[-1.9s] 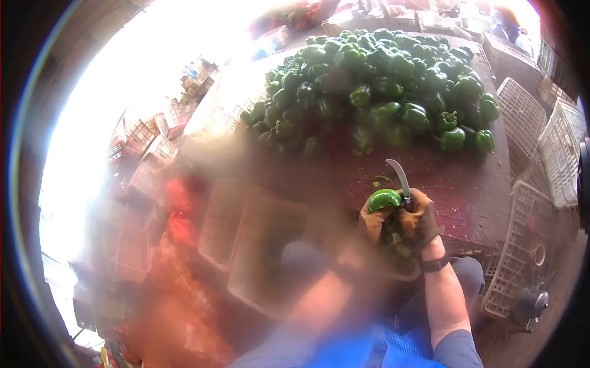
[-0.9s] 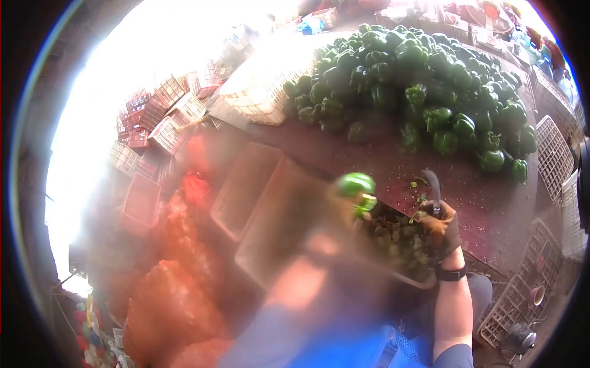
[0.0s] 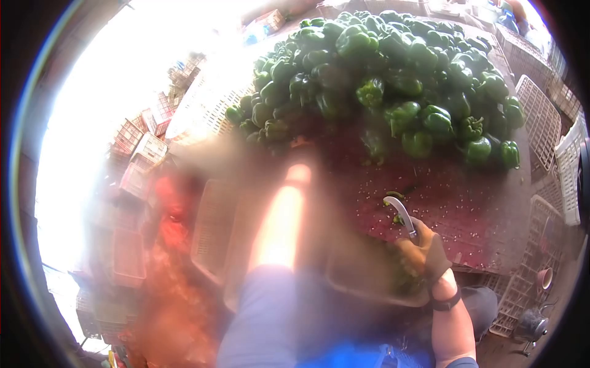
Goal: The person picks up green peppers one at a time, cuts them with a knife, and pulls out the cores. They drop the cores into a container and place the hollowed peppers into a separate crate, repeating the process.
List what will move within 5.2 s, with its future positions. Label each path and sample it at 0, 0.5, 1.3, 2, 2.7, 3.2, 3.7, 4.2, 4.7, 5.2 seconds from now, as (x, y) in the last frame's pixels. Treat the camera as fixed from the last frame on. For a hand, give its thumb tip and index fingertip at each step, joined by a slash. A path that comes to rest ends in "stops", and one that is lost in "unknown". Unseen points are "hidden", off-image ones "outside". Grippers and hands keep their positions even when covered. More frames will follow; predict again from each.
curved knife: (405, 217) (406, 217) (419, 224) (451, 217) (434, 223) (421, 215) (402, 225) (389, 233) (397, 238) (401, 241)
green bell pepper: (302, 134) (370, 206) (384, 218) (417, 241) (417, 244) (392, 235) (327, 254) (376, 254) (375, 267) (338, 265)
left hand: (317, 164)/(309, 144) (371, 213)/(358, 197) (377, 226)/(376, 212) (408, 251)/(418, 240) (425, 267)/(428, 226) (396, 239)/(391, 224) (335, 255)/(328, 235) (389, 257)/(386, 251) (370, 266)/(375, 259) (320, 253)/(321, 247)
right hand: (402, 241)/(407, 221) (401, 238)/(408, 219) (403, 247)/(409, 225) (426, 237)/(423, 226) (415, 249)/(417, 237) (404, 239)/(405, 236) (383, 253)/(388, 246) (383, 264)/(395, 245) (377, 279)/(380, 264) (387, 277)/(385, 260)

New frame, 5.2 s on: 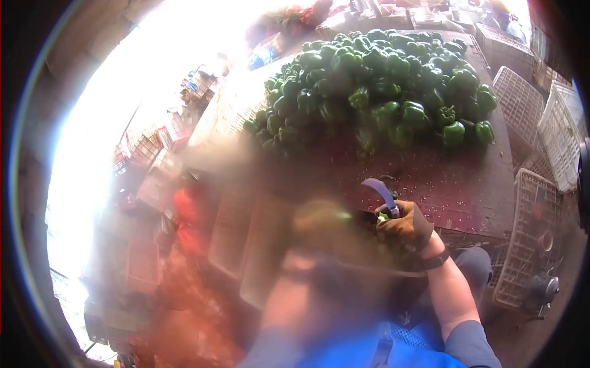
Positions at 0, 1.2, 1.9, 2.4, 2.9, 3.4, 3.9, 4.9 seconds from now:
curved knife: (386, 196) (400, 170) (383, 194) (401, 182) (411, 183) (415, 182) (401, 188) (400, 186)
green bell pepper: (367, 140) (377, 173) (373, 173) (373, 179) (389, 189) (396, 190) (379, 205) (294, 229)
left hand: (325, 211)/(326, 207) (376, 188)/(364, 179) (374, 185)/(363, 182) (371, 182)/(366, 181) (383, 204)/(382, 196) (400, 217)/(391, 199) (377, 206)/(375, 193) (283, 217)/(275, 205)
right hand: (380, 226)/(377, 214) (403, 181)/(403, 176) (386, 203)/(384, 199) (393, 198)/(395, 196) (395, 206)/(394, 199) (398, 196)/(398, 195) (396, 211)/(395, 200) (386, 220)/(389, 198)

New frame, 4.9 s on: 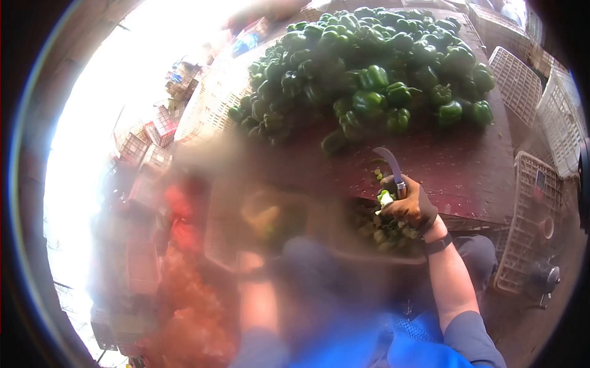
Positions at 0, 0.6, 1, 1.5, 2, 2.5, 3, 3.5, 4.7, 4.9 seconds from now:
curved knife: (395, 171) (385, 179) (383, 180) (379, 182) (394, 176) (403, 160) (399, 169) (401, 171) hidden hidden
green bell pepper: (351, 126) (351, 126) (351, 126) (351, 126) (351, 126) (365, 135) (384, 167) (388, 174) (390, 173) (385, 174)
left hand: (272, 209)/(263, 196) (378, 203)/(382, 197) (378, 222)/(381, 206) (335, 195)/(335, 189) (353, 142)/(333, 137) (376, 145)/(356, 134) (386, 179)/(370, 161) (382, 183)/(379, 168) (381, 193)/(378, 169) (376, 191)/(375, 173)
right hand: (381, 209)/(384, 184) (379, 209)/(385, 196) (378, 210)/(379, 201) (374, 207)/(376, 201) (395, 194)/(397, 193) (408, 176)/(405, 174) (401, 180)/(401, 169) (392, 189)/(397, 178) (396, 197)/(390, 187) (393, 199)/(390, 184)

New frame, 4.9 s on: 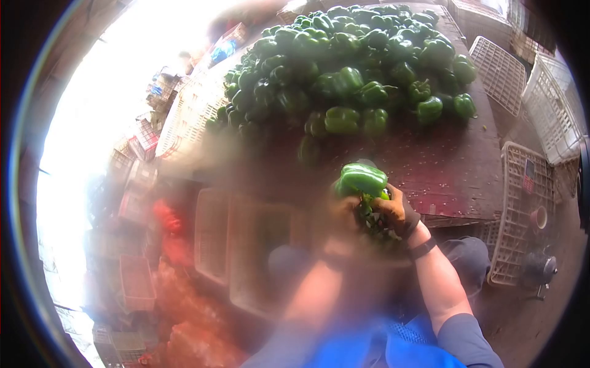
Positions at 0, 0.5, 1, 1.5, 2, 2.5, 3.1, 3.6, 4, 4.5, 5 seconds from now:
curved knife: hidden (388, 175) (397, 169) (380, 170) (361, 188) (347, 192) (364, 177) (399, 144) (393, 141) (393, 148) (377, 162)
green bell pepper: (361, 180) (363, 179) (348, 174) (262, 236) hidden hidden hidden hidden hidden hidden hidden
green bell pepper: (341, 120) (341, 120) (341, 120) (341, 120) (341, 120) (341, 120) (341, 120) (332, 130) (344, 133) (350, 136) (363, 161)
left hand: (355, 198)/(352, 179) (358, 185)/(355, 179) (352, 181)/(353, 177) (265, 222)/(247, 205) (360, 213)/(359, 208) (347, 219)/(344, 215) (246, 234)/(236, 226) (339, 146)/(342, 120) (341, 150)/(338, 128) (348, 152)/(337, 134) (366, 178)/(352, 162)
right hand: (373, 205)/(369, 189) (374, 195)/(380, 187) (382, 186)/(382, 185) (374, 191)/(369, 187) (360, 215)/(358, 206) (351, 214)/(350, 202) (363, 199)/(367, 192) (396, 167)/(398, 157) (391, 163)/(395, 152) (392, 169)/(394, 157) (380, 182)/(382, 168)

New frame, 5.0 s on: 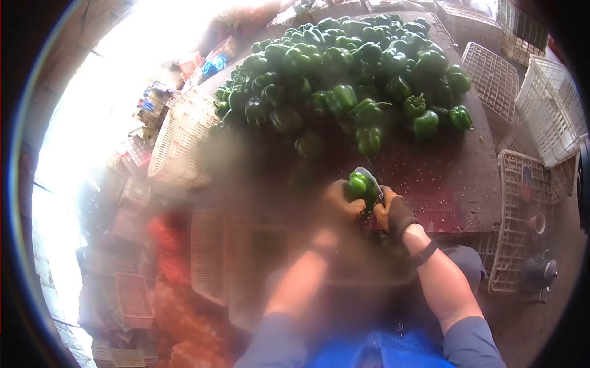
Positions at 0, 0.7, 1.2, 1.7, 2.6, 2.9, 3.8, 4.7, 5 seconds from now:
curved knife: (373, 183) hidden hidden hidden (409, 180) (410, 180) (415, 178) (387, 173) (386, 175)
green bell pepper: (360, 186) (362, 195) (372, 198) (373, 195) (376, 200) (380, 204) (384, 194) (365, 189) (364, 191)
left hand: (363, 201)/(349, 184) (349, 199)/(345, 194) (367, 203)/(370, 197) (361, 204)/(367, 194) (364, 208)/(368, 205) (373, 210)/(375, 206) (363, 194)/(354, 178) (365, 210)/(362, 197) (366, 213)/(365, 199)
right hand: (378, 203)/(379, 188) (368, 215)/(374, 194) (376, 222)/(382, 202) (384, 211)/(385, 200) (390, 209)/(391, 200) (391, 209)/(392, 204) (397, 196)/(399, 194) (372, 201)/(381, 185) (371, 205)/(381, 186)

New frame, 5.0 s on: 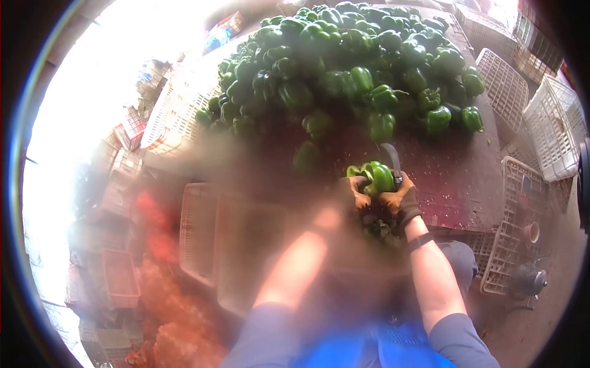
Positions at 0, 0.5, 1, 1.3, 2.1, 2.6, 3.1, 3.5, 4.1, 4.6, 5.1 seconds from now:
curved knife: (395, 164) (396, 166) (383, 173) (368, 179) (387, 167) (386, 175) (390, 177) (399, 183) (405, 198) (428, 177) (430, 173)
green bell pepper: (372, 178) (372, 181) (357, 181) (303, 196) hidden hidden hidden hidden hidden hidden hidden
green bell pepper: (307, 157) (307, 157) (307, 157) (307, 157) (327, 162) (366, 179) (378, 185) (395, 187) (380, 179) (402, 189) (400, 193)
left hand: (374, 200)/(373, 185) (365, 208)/(361, 187) (365, 187)/(349, 175) (288, 199)/(295, 190) (324, 171)/(318, 149) (354, 174)/(340, 174) (380, 185)/(358, 173) (401, 193)/(379, 179) (373, 172)/(366, 168) (396, 200)/(391, 178) (387, 210)/(386, 176)
right hand: (378, 192)/(389, 174) (376, 193)/(387, 174) (378, 206)/(374, 187) (361, 211)/(354, 192) (377, 191)/(377, 182) (381, 195)/(382, 185) (391, 201)/(394, 183) (407, 208)/(411, 180) (408, 219)/(410, 203) (408, 203)/(407, 192) (415, 198)/(410, 197)

